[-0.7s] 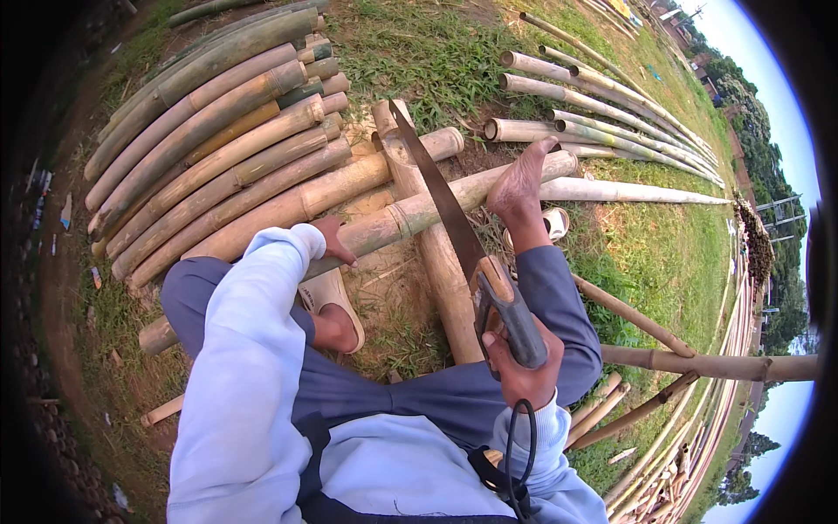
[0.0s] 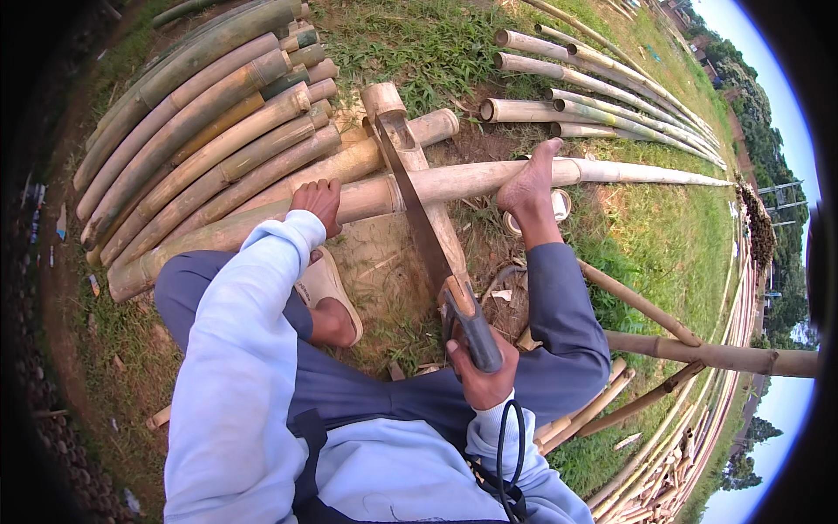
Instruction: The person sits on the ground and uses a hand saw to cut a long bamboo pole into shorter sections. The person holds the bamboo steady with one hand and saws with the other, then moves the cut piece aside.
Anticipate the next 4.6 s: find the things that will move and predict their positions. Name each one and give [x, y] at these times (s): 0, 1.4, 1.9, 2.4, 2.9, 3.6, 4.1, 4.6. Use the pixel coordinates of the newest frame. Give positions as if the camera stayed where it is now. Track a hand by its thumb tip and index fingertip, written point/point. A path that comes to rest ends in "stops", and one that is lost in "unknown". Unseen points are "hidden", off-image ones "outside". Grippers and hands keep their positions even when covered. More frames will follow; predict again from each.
hand saw: [439, 255] [428, 276] [419, 262] [402, 227] [395, 185] [411, 259] [401, 211] [395, 191]
tan bamboo pole section: [278, 220] [267, 214] [261, 211] [257, 202] [253, 202] [253, 209] [255, 205] [255, 201]
left hand: [334, 226]/[328, 194] [333, 218]/[330, 188] [327, 217]/[323, 183] [330, 210]/[325, 175] [331, 207]/[326, 175] [328, 216]/[321, 183] stops
right hand: [451, 345]/[458, 326] [440, 366]/[447, 346] [430, 354]/[437, 342] [409, 305]/[417, 296] [402, 265]/[409, 264] [421, 343]/[427, 329] [405, 294]/[413, 284] [398, 258]/[406, 253]

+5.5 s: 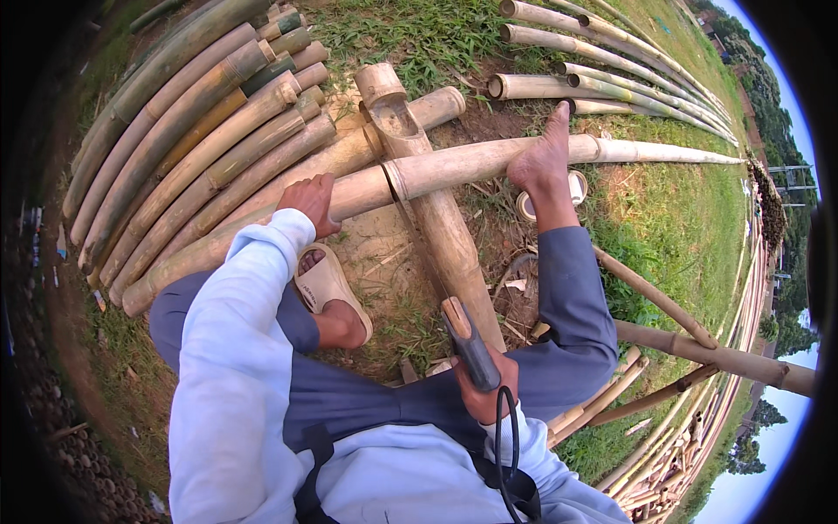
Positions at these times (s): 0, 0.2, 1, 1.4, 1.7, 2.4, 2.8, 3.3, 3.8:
hand saw: [429, 269] [400, 192] [438, 287] [422, 263] [394, 192] [743, 317] [733, 371] [731, 283] [686, 136]
tan bamboo pole section: [251, 225] [249, 221] [245, 227] [245, 226] [248, 231] [244, 195] [192, 125] [152, 140] [146, 16]
left hand: [332, 225]/[322, 188] [333, 220]/[323, 182] [331, 224]/[320, 187] [331, 222]/[319, 185] [335, 228]/[323, 190] [301, 177]/[281, 136] [214, 138]/[185, 99] [171, 155]/[139, 113] [158, 39]/outside
right hand: [447, 352]/[452, 339] [407, 267]/[416, 260] [455, 369]/[458, 354] [434, 343]/[440, 332] [405, 257]/[411, 251] [696, 394]/[698, 399] [696, 423]/[691, 422] [700, 357]/[696, 358] [677, 238]/[669, 244]

